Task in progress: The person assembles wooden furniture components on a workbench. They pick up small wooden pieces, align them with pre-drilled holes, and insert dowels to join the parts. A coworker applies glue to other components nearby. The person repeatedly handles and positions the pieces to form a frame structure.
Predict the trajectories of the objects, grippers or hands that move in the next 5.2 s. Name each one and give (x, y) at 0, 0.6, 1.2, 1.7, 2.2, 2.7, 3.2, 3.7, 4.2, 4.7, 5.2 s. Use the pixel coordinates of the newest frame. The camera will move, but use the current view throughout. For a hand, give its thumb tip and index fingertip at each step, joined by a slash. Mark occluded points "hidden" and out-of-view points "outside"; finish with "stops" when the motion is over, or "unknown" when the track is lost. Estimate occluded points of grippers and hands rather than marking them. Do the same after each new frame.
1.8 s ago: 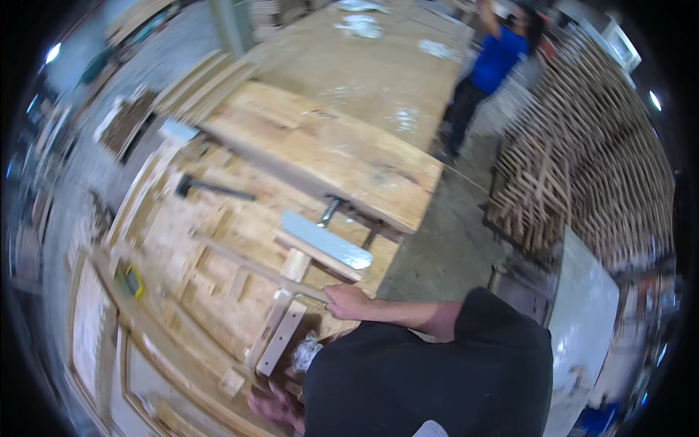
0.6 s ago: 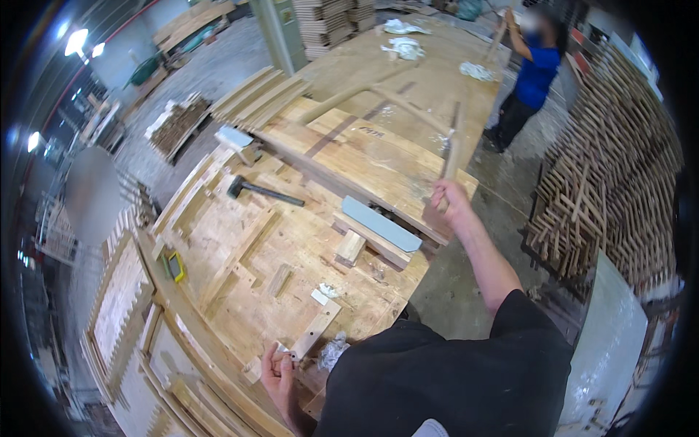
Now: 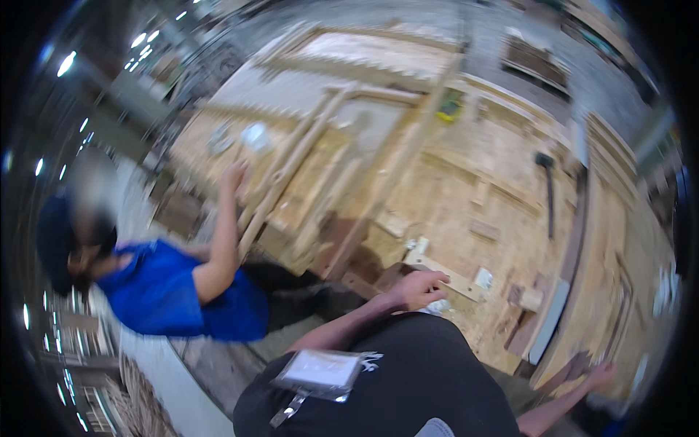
left hand: (442, 292)/(445, 282) (439, 300)/(432, 296) (435, 286)/(427, 285) (428, 274)/(422, 277) (421, 268)/(411, 273) (419, 263)/(407, 268) (424, 264)/(413, 268) stops
right hand: (609, 357)/(610, 359) (448, 299)/(451, 303) (461, 286)/(466, 290) (454, 287)/(461, 292) (448, 286)/(453, 291) (447, 286)/(454, 292) (453, 286)/(460, 295) stops

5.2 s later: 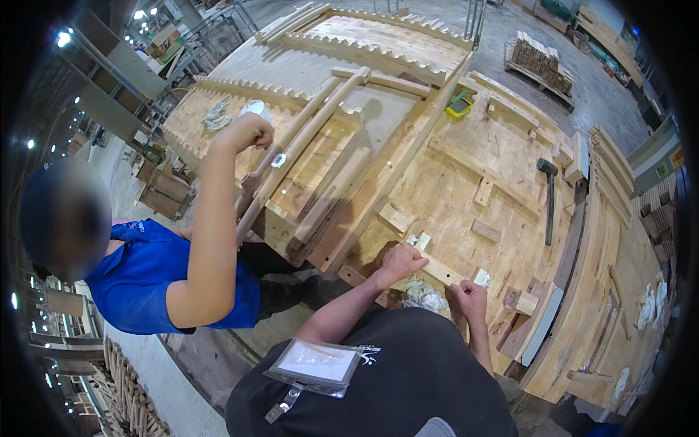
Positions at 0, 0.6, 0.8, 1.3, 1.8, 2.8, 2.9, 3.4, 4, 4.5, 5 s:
left hand: (426, 263)/(414, 265) (426, 261)/(413, 265) (427, 260)/(413, 264) (427, 260)/(413, 264) (426, 261)/(414, 264) (426, 261)/(414, 264) (426, 261)/(415, 264) (427, 262)/(416, 264) (427, 262)/(416, 264) (427, 261)/(415, 264) (416, 251)/(409, 255)

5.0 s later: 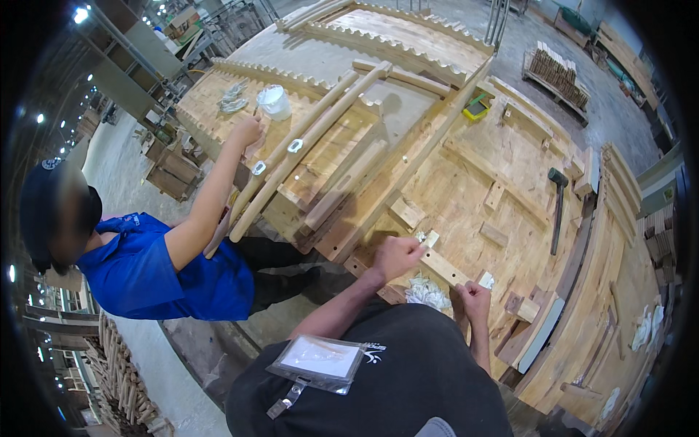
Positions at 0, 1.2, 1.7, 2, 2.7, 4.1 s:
long curved wooden leg: (266, 163) (287, 128) (326, 95) (417, 80) (458, 189) (432, 211)
long curved wooden leg: (299, 144) (291, 140) (329, 96) (413, 99) (514, 251) (524, 280)
left hand: (424, 247)/(417, 251) (243, 214)/(239, 208) (235, 196)/(233, 187) (334, 226)/(328, 214) (408, 245)/(414, 232) (394, 250)/(385, 254)
right hand: (460, 286)/(465, 298) (449, 288)/(452, 297) (447, 279)/(450, 286) (416, 261)/(416, 258) (486, 287)/(488, 288) (439, 261)/(441, 260)

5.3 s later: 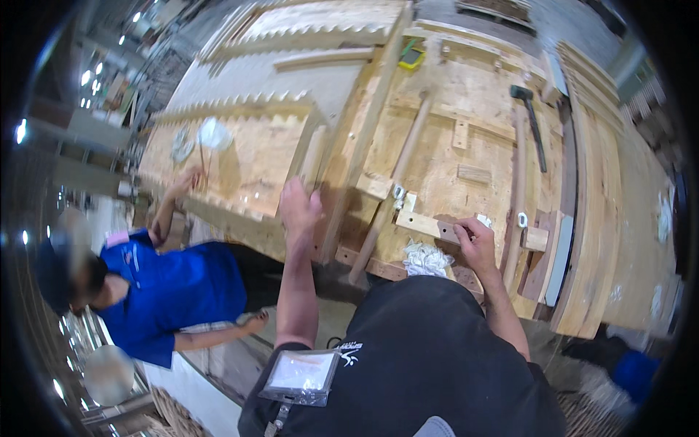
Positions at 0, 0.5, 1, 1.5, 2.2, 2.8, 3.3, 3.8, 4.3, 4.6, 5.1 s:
short slotted wooden crossbar: (310, 169) (397, 185) (420, 181) (423, 189) (453, 213) (448, 214) (449, 215) (446, 213) (443, 214) (448, 214) (454, 216)
left hand: (314, 192)/(299, 176) (412, 195)/(409, 185) (428, 197)/(425, 180) (384, 164)/(397, 158) (384, 224)/(372, 223) (381, 223)/(370, 225) (381, 224)/(370, 221) (380, 226)/(369, 225) (381, 228)/(369, 225) (380, 228)/(366, 218) (442, 243)/(438, 203)
right hand: (457, 228)/(457, 225) (478, 231)/(476, 230) (491, 236)/(489, 234) (524, 232)/(522, 227) (459, 222)/(462, 209) (460, 212)/(455, 208) (447, 212)/(445, 208) (444, 212)/(441, 207) (440, 212)/(437, 208) (445, 212)/(445, 205) (505, 265)/(514, 262)

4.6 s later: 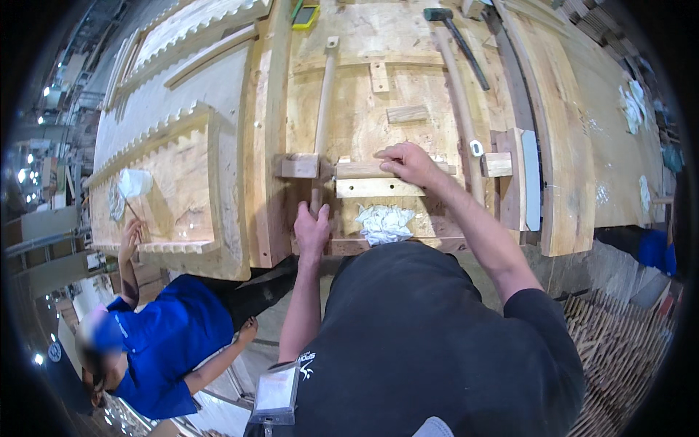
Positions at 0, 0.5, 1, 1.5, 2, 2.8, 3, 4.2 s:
long curved wooden leg: (470, 140) (469, 140) (460, 159) (455, 161) (457, 162) (457, 159) (455, 158) (448, 154)
left hand: (325, 207)/(308, 201) (395, 199)/(377, 158) (393, 199)/(378, 159) (385, 202)/(371, 160) (391, 200)/(374, 161) stops
right hand: (387, 165)/(385, 157) (473, 198)/(482, 192) (463, 216)/(473, 201) (458, 220)/(468, 202) (455, 220)/(468, 204) (457, 219)/(471, 204) (456, 218)/(470, 204) (451, 219)/(463, 203)

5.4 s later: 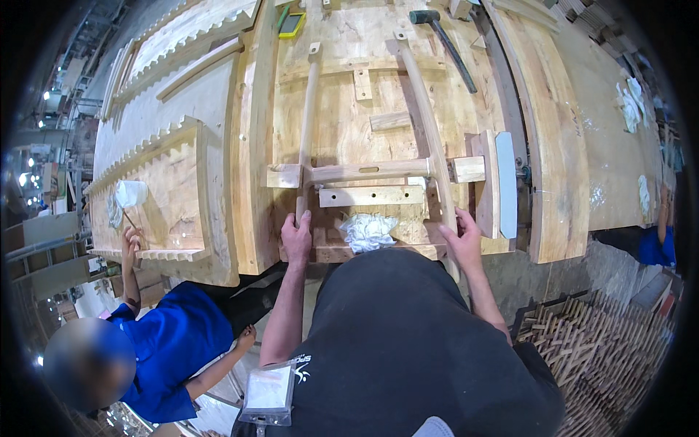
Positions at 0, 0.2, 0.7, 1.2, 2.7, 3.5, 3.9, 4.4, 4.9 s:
long curved wooden leg: (305, 156) (313, 151) (546, 66) (605, 124) (613, 129) (613, 129) (613, 129) (613, 129) hidden
long curved wooden leg: (438, 156) (452, 154) (590, 200) (613, 215) (609, 220) stops
short slotted wooden crossbar: (369, 170) (383, 168) (578, 132) (609, 168) stops
left hand: (306, 212)/(305, 222) (315, 211)/(314, 219) (343, 160)/(344, 135) (326, 200)/(326, 188) (320, 225)/(319, 229) (320, 225)/(318, 230) (319, 226)/(318, 231) (320, 225)/(319, 231) (330, 226)/(328, 231)
right hand: (442, 229)/(449, 210) (450, 254)/(459, 243) (538, 231)/(540, 236) (596, 218)/(599, 222) (412, 229)/(418, 228) (411, 229)/(416, 229) (410, 229)/(416, 229) (411, 230)/(415, 228) (420, 227)/(422, 230)

